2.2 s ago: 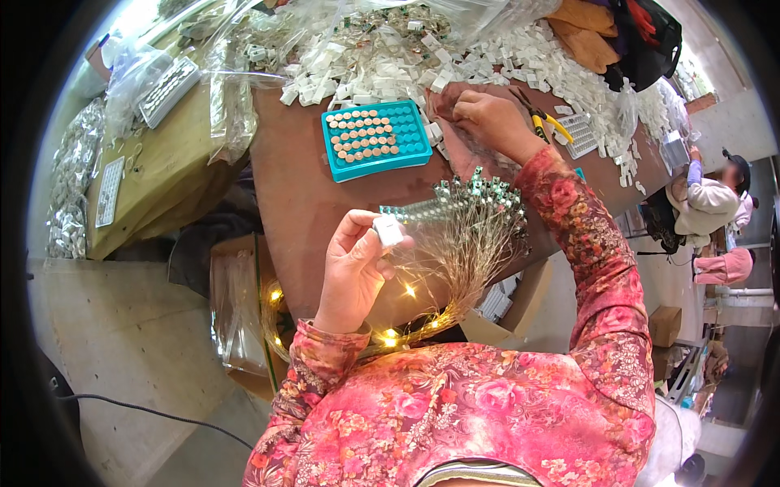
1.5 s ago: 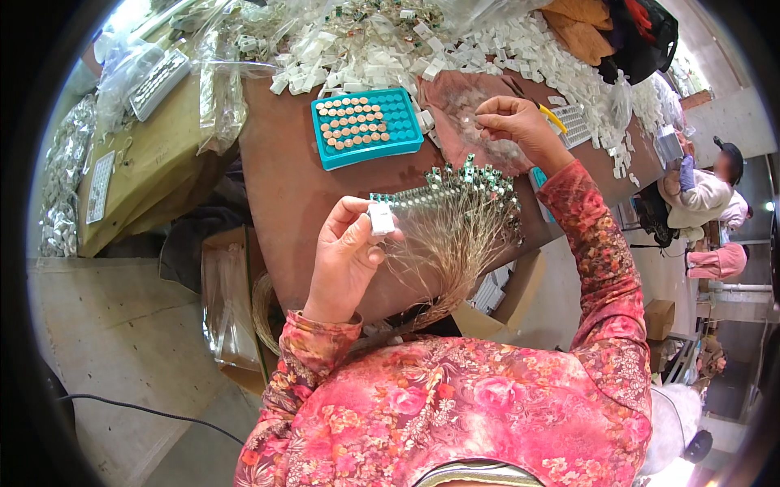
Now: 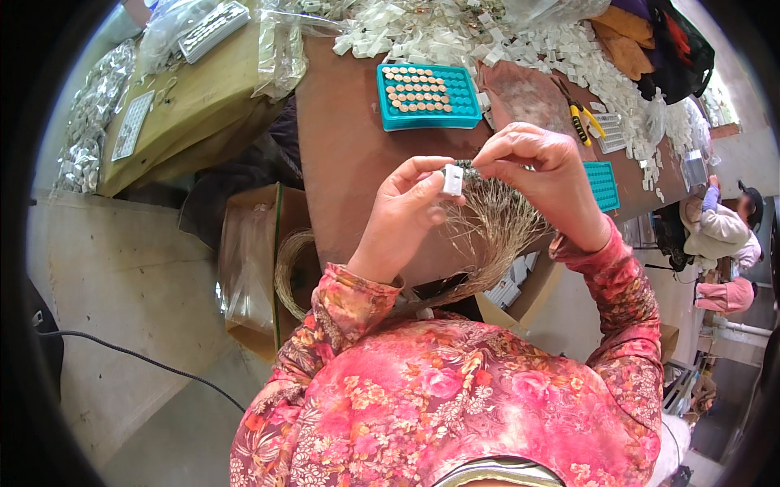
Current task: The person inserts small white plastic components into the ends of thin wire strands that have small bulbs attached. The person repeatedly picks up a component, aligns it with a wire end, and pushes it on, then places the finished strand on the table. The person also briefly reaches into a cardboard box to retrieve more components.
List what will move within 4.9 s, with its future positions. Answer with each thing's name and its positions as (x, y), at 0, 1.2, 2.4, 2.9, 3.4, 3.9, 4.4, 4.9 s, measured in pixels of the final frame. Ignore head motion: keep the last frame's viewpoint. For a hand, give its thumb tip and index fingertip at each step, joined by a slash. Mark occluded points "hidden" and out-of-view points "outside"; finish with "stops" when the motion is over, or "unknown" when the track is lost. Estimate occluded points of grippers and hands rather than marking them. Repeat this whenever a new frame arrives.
white plastic battery case: (452, 180) (460, 191) (405, 326) (401, 306) hidden hidden hidden hidden
white plastic battery case: hidden hidden hidden hidden hidden (339, 40) (359, 77) (389, 136)
white plastic battery case: (483, 101) (483, 101) (483, 101) (485, 100) (481, 98) (495, 102) (461, 127) (451, 154)
small clear plastic tab: (469, 167) (468, 188) hidden hidden hidden hidden hidden hidden
left hand: (431, 174)/(448, 160) (444, 181)/(457, 172) (399, 331)/(406, 313) (397, 334)/(404, 324) (364, 68)/(365, 53) (363, 58)/(358, 56) (366, 89)/(357, 70) (381, 145)/(398, 132)
right hand: (488, 169)/(480, 159) (479, 187)/(482, 183) (538, 201)/(539, 187) (492, 101)/(485, 84) (483, 103)/(488, 89) (501, 113)/(501, 103) (489, 126)/(485, 117) (502, 164)/(498, 145)

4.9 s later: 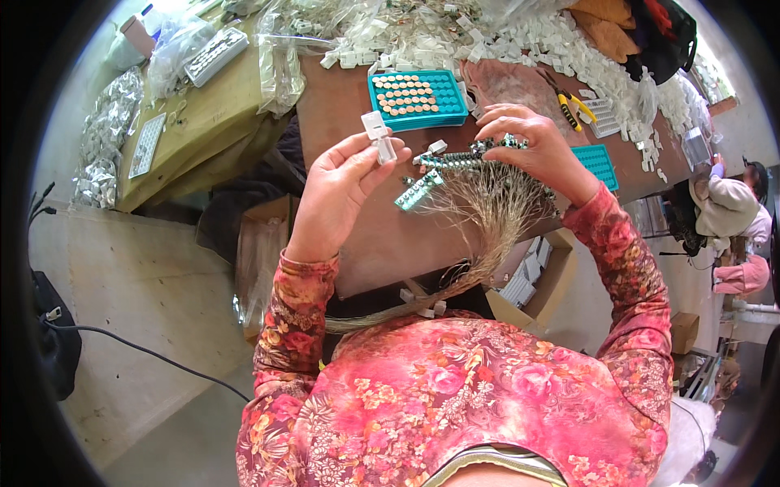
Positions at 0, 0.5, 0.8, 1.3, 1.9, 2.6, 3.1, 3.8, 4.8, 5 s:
white plastic battery case: (379, 136) (448, 163) (447, 166) (467, 176) (445, 172) (437, 178) (443, 189) (437, 182) (438, 187) (438, 189)
small green circuit board on wire strand: (484, 147) (475, 178) (463, 183) (470, 198) (457, 200) (450, 204) stops
left hand: (372, 145)/(388, 133) (446, 182)/(443, 165) (453, 195)/(440, 180) (464, 208)/(454, 189) (445, 191)/(435, 181) (433, 185)/(432, 180) (440, 195)/(437, 193) (437, 197)/(428, 188) (429, 199)/(430, 189) (428, 196)/(429, 190)
right hand: (489, 154)/(483, 135) (485, 180)/(479, 171) (479, 184)/(471, 185) (481, 207)/(480, 207) (469, 209)/(468, 211) (461, 215)/(463, 212) (457, 208)/(461, 206) (457, 228)/(459, 226) stops

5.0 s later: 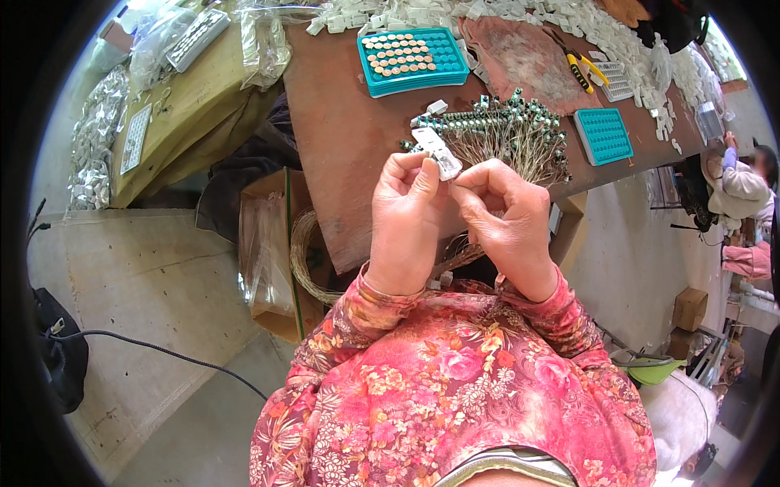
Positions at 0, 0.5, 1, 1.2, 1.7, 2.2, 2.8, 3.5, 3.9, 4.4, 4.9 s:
white plastic battery case: (438, 153) (429, 148) (437, 152) (440, 154) (401, 132) (403, 110) (400, 110) (414, 110) (425, 116) (415, 114) (415, 113)
small green circuit board on wire strand: (448, 168) (443, 164) (447, 167) (446, 169) (406, 145) (412, 123) (407, 124) hidden hidden hidden hidden
button cell battery: hidden hidden hidden hidden hidden (427, 64) (427, 58) (416, 118) (419, 121) (421, 125) (422, 129)
left hand: (426, 161)/(427, 155) (434, 167)/(414, 159) (425, 163)/(432, 152) (421, 159)/(440, 156) (382, 145)/(392, 132) (394, 124)/(393, 114) (385, 126)/(389, 116) (409, 127)/(408, 120) (412, 126)/(415, 120) (400, 124)/(402, 119) (398, 127)/(403, 116)
right hand: (457, 193)/(460, 189) (460, 191)/(462, 183) (455, 191)/(458, 188) (454, 194)/(456, 188) (475, 96)/(477, 89) (436, 65)/(441, 60) (435, 56)/(434, 49) (436, 124)/(431, 117) (437, 120)/(429, 110) (428, 132)/(416, 119) (428, 51)/(430, 47)

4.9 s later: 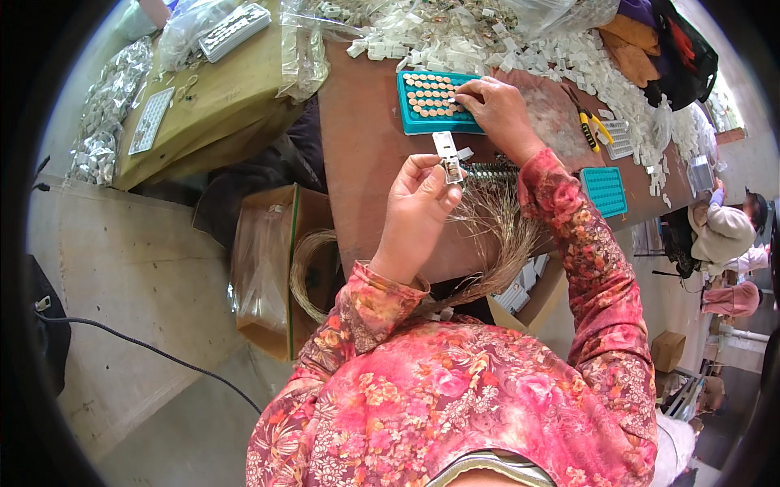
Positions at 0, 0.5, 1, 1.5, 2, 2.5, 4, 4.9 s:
white plastic battery case: (448, 158) (448, 158) (448, 159) (461, 168) (456, 172) (445, 163) (470, 182) (449, 163)
button cell battery: (452, 101) (451, 102) (459, 104) (459, 165) (457, 175) hidden hidden hidden
left hand: (431, 169)/(436, 158) (429, 167)/(434, 157) (435, 167)/(434, 160) (451, 179)/(450, 171) (444, 179)/(446, 170) (432, 175)/(436, 167) (445, 184)/(460, 165) (429, 165)/(429, 151)
right hand: (461, 97)/(462, 92) (455, 99)/(460, 91) (466, 112)/(467, 100) (473, 170)/(471, 157) (468, 174)/(468, 163) (461, 196)/(452, 181) (487, 187)/(486, 161) (531, 104)/(531, 98)

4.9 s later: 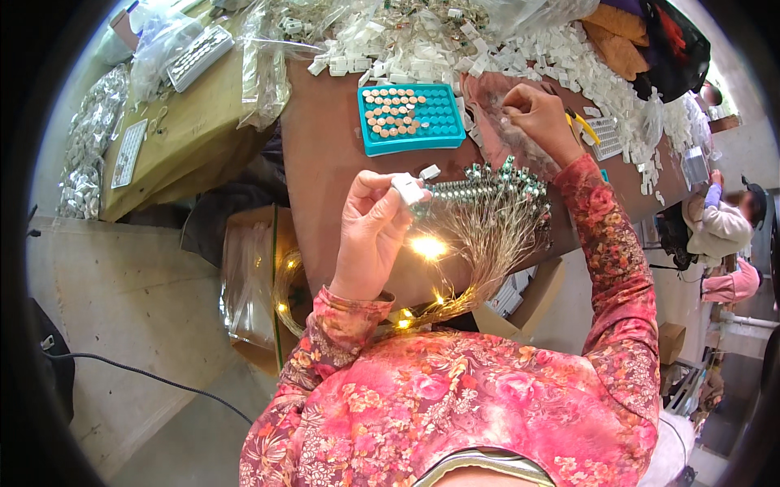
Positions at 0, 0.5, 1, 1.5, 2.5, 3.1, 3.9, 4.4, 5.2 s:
white plastic battery case: (408, 189) (430, 202) (436, 209) (435, 213) (436, 217) (453, 350) hidden hidden hidden
small green circuit board on wire strand: hidden hidden hidden hidden hidden hidden (429, 219) (438, 260) (413, 277)
small clear plastic tab: (503, 112) (480, 179) (446, 199) (443, 206) (445, 213) hidden hidden hidden hidden
left hand: (387, 193)/(387, 177) (407, 199)/(414, 187) (414, 201)/(428, 191) (420, 206)/(429, 197) (422, 206)/(432, 199) (435, 358)/(444, 351) (433, 367)/(436, 354) (332, 82)/(327, 60) (345, 79)/(333, 65)
right hand: (507, 108)/(507, 102) (501, 165)/(496, 165) (450, 200)/(453, 198) (451, 211)/(454, 202) (458, 216)/(457, 210) (515, 222)/(514, 209) (441, 230)/(437, 211) (441, 268)/(449, 256) (417, 289)/(422, 274)

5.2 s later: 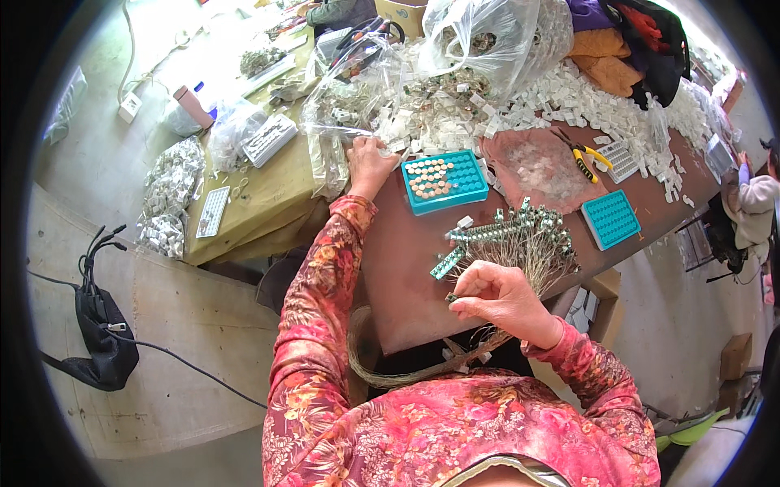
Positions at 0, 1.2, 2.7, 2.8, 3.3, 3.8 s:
white plastic battery case: hidden hidden (397, 209) (393, 204) (406, 187) (448, 262)
small green circuit board on wire strand: (451, 297) (459, 296) (454, 310) (456, 305) (472, 263) (472, 267)
handful of white plastic cases: (388, 146) (414, 253) stops
left hand: (393, 157)/(381, 146) (388, 157)/(371, 145) (397, 214)/(391, 203) (395, 210)/(390, 199) (412, 206)/(405, 198) (447, 275)/(443, 264)
right hand: (454, 305)/(458, 295) (463, 302)/(466, 293) (459, 315)/(462, 306) (462, 310)/(464, 301) (483, 264)/(479, 263) (486, 259)/(476, 260)

